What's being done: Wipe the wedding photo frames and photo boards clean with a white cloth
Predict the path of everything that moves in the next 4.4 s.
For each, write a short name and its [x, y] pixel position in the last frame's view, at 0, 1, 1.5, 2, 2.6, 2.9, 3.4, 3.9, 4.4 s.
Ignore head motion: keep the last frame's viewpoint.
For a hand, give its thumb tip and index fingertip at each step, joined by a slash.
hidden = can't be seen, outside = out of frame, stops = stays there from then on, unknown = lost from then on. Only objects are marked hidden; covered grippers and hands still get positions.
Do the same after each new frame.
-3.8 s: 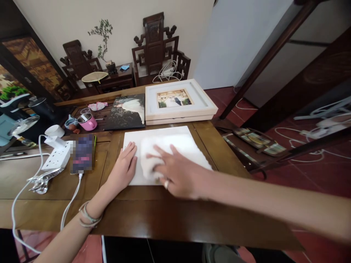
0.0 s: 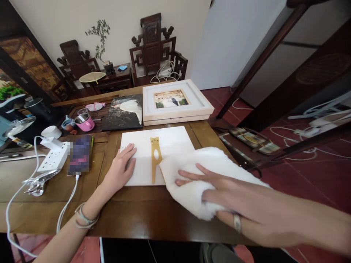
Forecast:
white fluffy cloth: [204, 178] [168, 157] [168, 160] [158, 141] [162, 164] [155, 139] [161, 164] [136, 138] [188, 136]
left hand: [135, 159]/[139, 150] [135, 159]/[137, 149] [134, 159]/[137, 149] [133, 157]/[136, 144] [131, 159]/[136, 147] [122, 149]/[126, 140] [129, 153]/[133, 143] [133, 158]/[140, 148] [133, 159]/[136, 148]
right hand: [213, 208]/[209, 218] [159, 172]/[154, 174] [161, 191]/[153, 187] [146, 152]/[142, 152] [151, 188]/[146, 186] [138, 156]/[135, 150] [156, 190]/[150, 194] [125, 142]/[125, 147] [178, 136]/[176, 143]

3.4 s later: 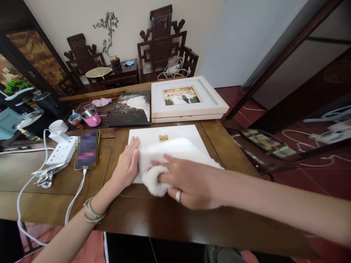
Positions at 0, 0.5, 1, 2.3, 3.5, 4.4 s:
white fluffy cloth: [173, 162] [146, 135] [202, 135] [222, 167] [179, 137] [170, 142]
left hand: [138, 149]/[142, 140] [142, 155]/[149, 145] [142, 156]/[145, 144] unknown
right hand: [167, 189]/[161, 192] [134, 138]/[134, 143] [191, 134]/[188, 141] [233, 201]/[225, 208] [165, 146]/[159, 150] [160, 164]/[153, 159]

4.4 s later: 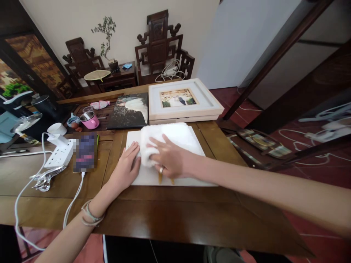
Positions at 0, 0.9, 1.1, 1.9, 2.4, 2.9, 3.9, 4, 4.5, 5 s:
white fluffy cloth: [167, 144] [155, 157] [169, 187] [177, 135] [224, 192] [178, 141] [215, 153] [212, 152] [173, 242] hidden
white photo board with couple close-up and gold stand: [167, 155] [167, 155] [167, 155] [167, 155] [167, 155] [167, 155] [165, 155] [163, 156] [155, 184] [179, 139]
left hand: [139, 158]/[143, 146] [125, 145]/[130, 136] [130, 147]/[136, 140] [140, 157]/[143, 147] [140, 157]/[143, 147] [139, 155]/[142, 146] [122, 147]/[120, 135] [118, 149]/[115, 136] [55, 253]/[64, 191] [137, 209]/[149, 193]
right hand: [157, 166]/[151, 161] [141, 186]/[137, 177] [160, 225]/[156, 217] [162, 137]/[165, 143] [235, 229]/[224, 236] [158, 155]/[152, 152] [198, 161]/[188, 164] [192, 163]/[182, 166] outside/[122, 221] [207, 161]/[195, 116]

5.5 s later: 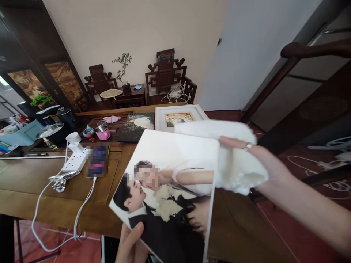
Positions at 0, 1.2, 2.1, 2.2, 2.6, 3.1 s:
white fluffy cloth: [233, 152] [211, 166] stops
white photo board with couple close-up and gold stand: [167, 190] [123, 175] [125, 129] [125, 125] [130, 110] [130, 110]
black photo board with bride in long gown: [137, 126] [137, 126] [137, 126] [137, 126] [137, 126] [134, 135]
left hand: [140, 221]/[136, 197] [107, 198]/[102, 187] [126, 145]/[120, 135] [128, 140]/[124, 130] [136, 142]/[136, 141] [136, 144]/[133, 146]
right hand: [217, 141]/[213, 137] [215, 183]/[197, 182] [142, 148]/[128, 134] [146, 138]/[130, 126] [160, 122]/[140, 111] [160, 122]/[140, 110]

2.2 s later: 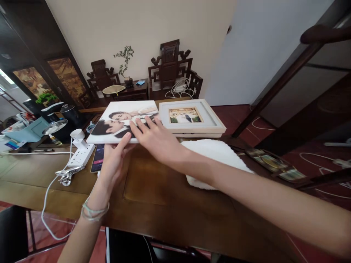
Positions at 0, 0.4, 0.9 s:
white photo board with couple close-up and gold stand: [126, 121] [132, 105] [131, 105]
black photo board with bride in long gown: [142, 121] [142, 121] [137, 131]
left hand: [130, 135]/[125, 126] [139, 138]/[138, 137] [138, 140]/[136, 142]
right hand: [148, 133]/[131, 122] [163, 118]/[142, 106] [162, 117]/[142, 105]

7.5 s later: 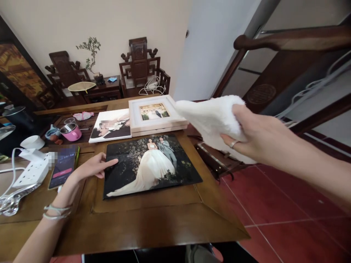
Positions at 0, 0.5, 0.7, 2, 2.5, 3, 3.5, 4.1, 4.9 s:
white fluffy cloth: [220, 124] [176, 151] [175, 159] [172, 143] [191, 185] [168, 141] [190, 190] [179, 159] [172, 158]
left hand: [119, 162]/[109, 163] [118, 168]/[104, 166] [118, 169]/[104, 167] [123, 170]/[121, 155] stops
right hand: [220, 137]/[213, 123] [191, 166]/[167, 169] [180, 177]/[163, 181] [190, 155]/[165, 158] [215, 207]/[180, 207] [186, 155]/[161, 156] [213, 216]/[184, 216] [200, 181]/[173, 183] [181, 178]/[157, 175]

